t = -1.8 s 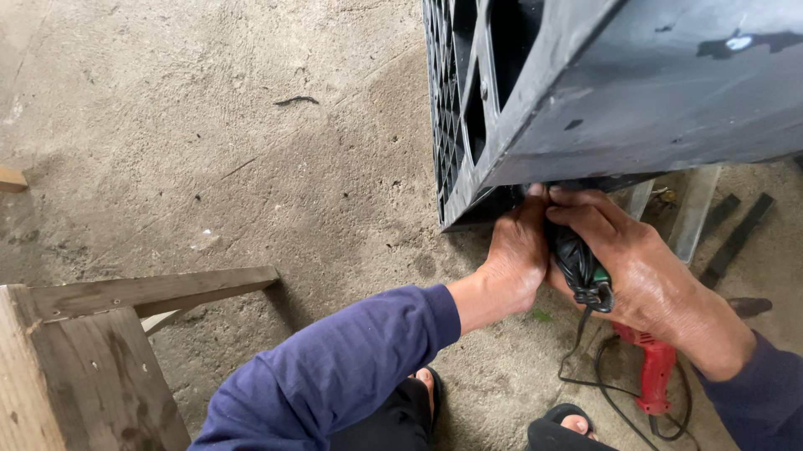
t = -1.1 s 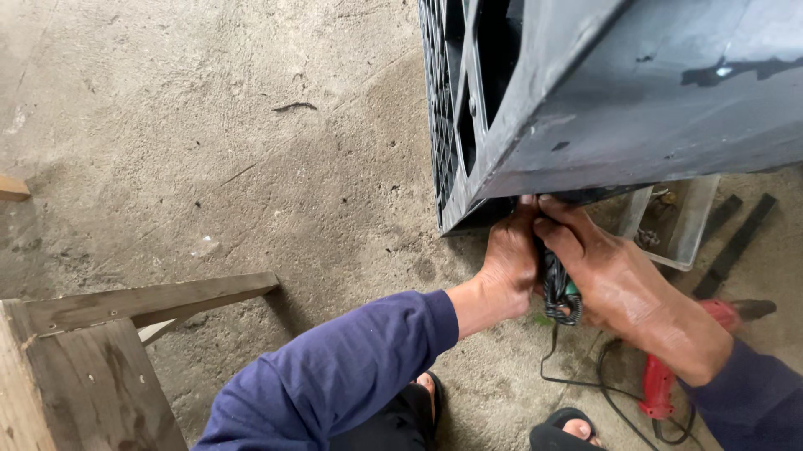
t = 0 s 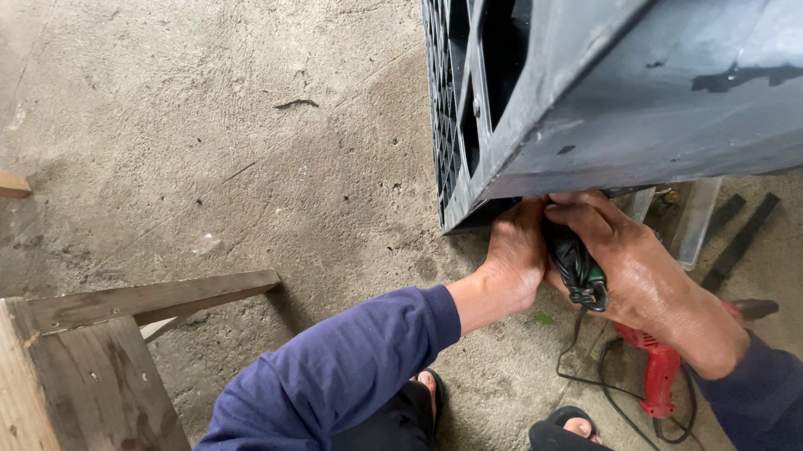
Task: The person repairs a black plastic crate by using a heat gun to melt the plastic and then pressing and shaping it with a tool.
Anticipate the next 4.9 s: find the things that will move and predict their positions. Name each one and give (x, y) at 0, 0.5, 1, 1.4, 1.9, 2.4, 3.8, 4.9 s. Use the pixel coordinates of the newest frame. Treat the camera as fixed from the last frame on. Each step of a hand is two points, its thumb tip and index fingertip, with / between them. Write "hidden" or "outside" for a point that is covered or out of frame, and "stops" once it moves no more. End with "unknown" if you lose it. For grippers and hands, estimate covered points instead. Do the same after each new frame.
green-handled soldering iron with wrapped cord: (567, 252) (566, 259) (556, 250) (563, 252) (545, 266) (569, 255) (535, 261) (570, 245)
left hand: (536, 197)/(562, 206) (532, 188)/(565, 196) (532, 192)/(556, 200) (538, 194)/(561, 199) (523, 202)/(553, 222) (541, 216)/(578, 224) (522, 216)/(553, 221) (535, 207)/(566, 209)
right hand: (551, 266)/(556, 211) (570, 293)/(552, 221) (543, 272)/(548, 207) (549, 271)/(553, 213) (565, 299)/(536, 234) (555, 289)/(561, 238) (563, 289)/(538, 235) (557, 280)/(565, 225)

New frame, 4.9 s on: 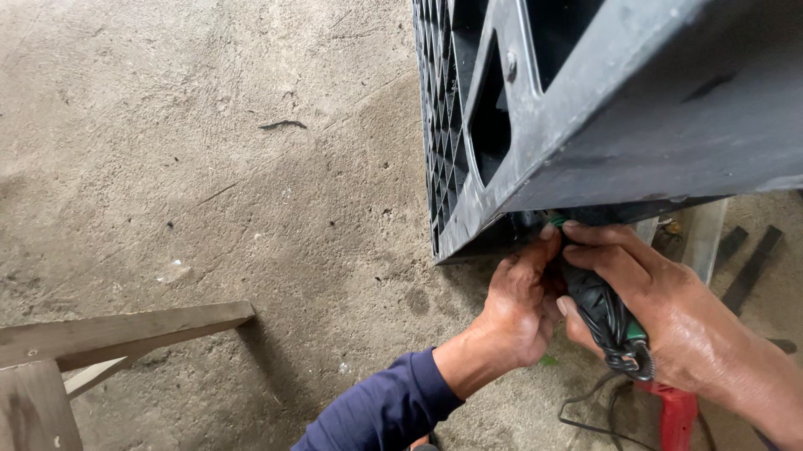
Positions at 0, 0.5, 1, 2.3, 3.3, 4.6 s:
green-handled soldering iron with wrapped cord: (580, 278) (580, 281) (582, 296) (581, 307) (575, 286) (561, 273)
left hand: (540, 236)/(573, 239) (545, 238)/(575, 249) (550, 262)/(575, 274) (556, 281)/(584, 293) (550, 244)/(564, 272) (535, 224)/(571, 232)
right hand: (568, 317)/(575, 256) (582, 333)/(579, 261) (593, 363)/(582, 286) (600, 392)/(585, 317) (577, 347)/(570, 275) (581, 329)/(556, 243)

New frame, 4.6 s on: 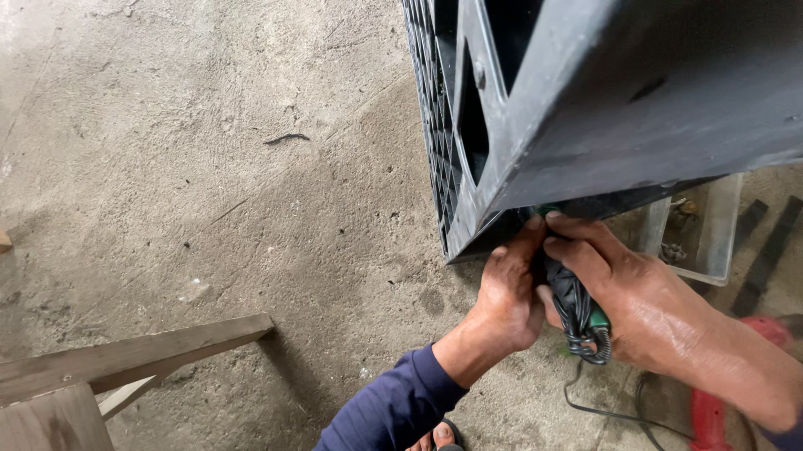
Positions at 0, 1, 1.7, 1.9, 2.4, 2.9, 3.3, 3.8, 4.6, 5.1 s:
green-handled soldering iron with wrapped cord: (561, 268) (566, 284) (553, 277) (569, 278) (585, 301) (577, 291) (582, 291) (580, 295) (559, 291) (580, 296)
left hand: (530, 220)/(567, 226) (537, 247)/(568, 254) (527, 226)/(554, 245) (542, 233)/(572, 234) (556, 280)/(584, 297) (552, 251)/(565, 273) (550, 256)/(563, 279) (549, 262)/(569, 276) (537, 254)/(568, 264) (552, 278)/(584, 290)
right hand: (586, 324)/(553, 238) (577, 341)/(563, 264) (567, 314)/(557, 249) (560, 317)/(567, 249) (609, 394)/(588, 308) (571, 347)/(576, 277) (579, 351)/(582, 279) (588, 364)/(580, 283) (603, 352)/(558, 275) (603, 377)/(584, 300)

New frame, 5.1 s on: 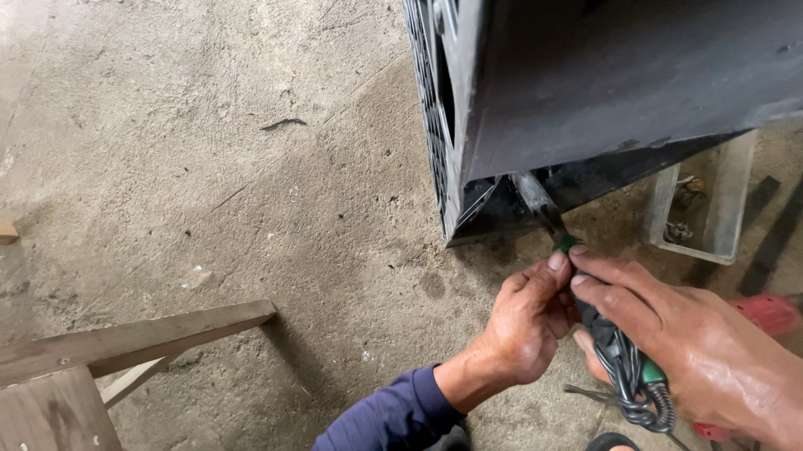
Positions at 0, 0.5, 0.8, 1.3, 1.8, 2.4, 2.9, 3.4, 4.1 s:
green-handled soldering iron with wrapped cord: (580, 276) (583, 287) (587, 292) (577, 289) (575, 290) (577, 293) (572, 295) stops
left hand: (551, 258)/(584, 269) (557, 270)/(593, 278) (561, 287)/(598, 300) (549, 273)/(587, 285) (546, 274)/(587, 289) (550, 279)/(578, 307) (550, 282)/(573, 316) (552, 283)/(585, 310) (547, 272)/(573, 312)
right hand: (605, 357)/(584, 280) (625, 383)/(588, 300) (627, 396)/(591, 315) (648, 383)/(577, 304) (635, 380)/(575, 309) (605, 403)/(581, 314) (604, 396)/(576, 318) (592, 398)/(578, 319) (594, 387)/(571, 313)

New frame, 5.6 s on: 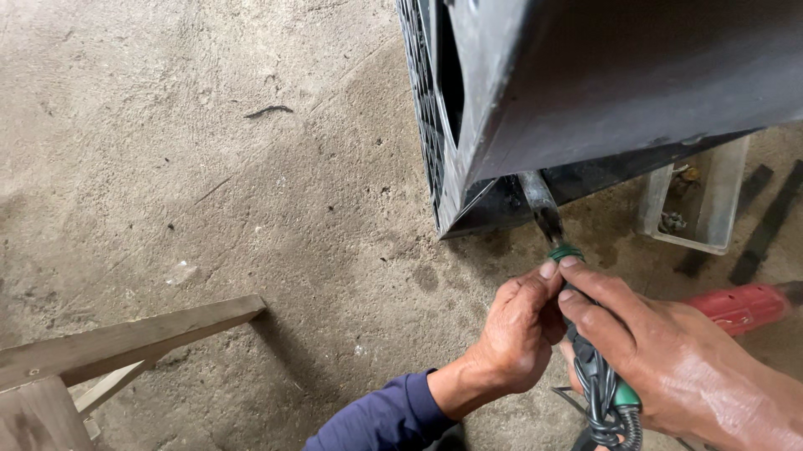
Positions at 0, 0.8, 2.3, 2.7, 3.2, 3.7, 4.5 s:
green-handled soldering iron with wrapped cord: (570, 281) (582, 276) (588, 282) (586, 280) (573, 267) (580, 260) (578, 256)
left hand: (548, 263)/(581, 288) (553, 257)/(590, 269) (558, 271)/(596, 276) (558, 270)/(592, 271) (547, 251)/(586, 255) (557, 234)/(578, 263) (548, 233)/(567, 257)
right hand: (608, 383)/(572, 298) (618, 378)/(585, 294) (621, 393)/(602, 307) (616, 380)/(594, 302) (619, 347)/(575, 279) (589, 337)/(586, 260) (588, 338)/(584, 261)

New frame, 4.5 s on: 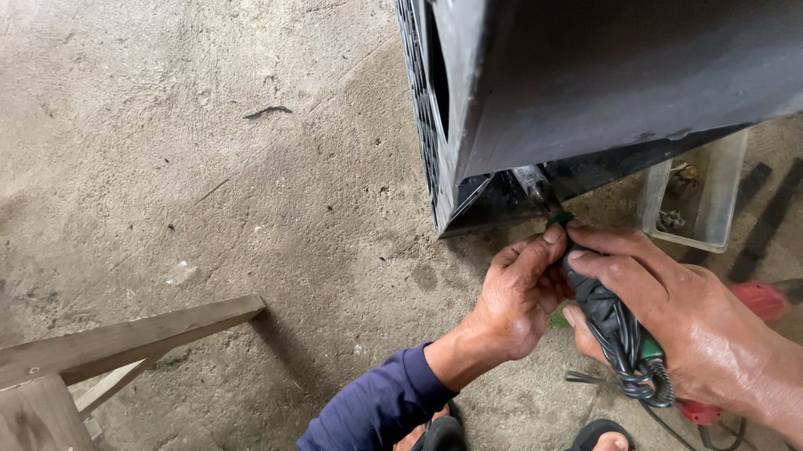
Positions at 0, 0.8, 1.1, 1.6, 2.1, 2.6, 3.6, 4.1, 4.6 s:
green-handled soldering iron with wrapped cord: (576, 254) (568, 253) (559, 251) (574, 260) (582, 274) (583, 267) (561, 305) (558, 300) (554, 297)
left hand: (546, 231)/(565, 255) (539, 235)/(568, 244) (529, 236)/(564, 240) (546, 241)/(578, 254) (554, 261)/(588, 264) (558, 253)/(584, 272) (544, 302)/(602, 328) (535, 294)/(586, 324) (533, 290)/(574, 319)
right hand: (586, 336)/(582, 259) (586, 340)/(575, 261) (605, 326)/(561, 253) (587, 347)/(581, 270) (627, 372)/(588, 297) (613, 369)/(591, 286) (596, 407)/(557, 340) (592, 405)/(555, 336) (581, 394)/(543, 332)

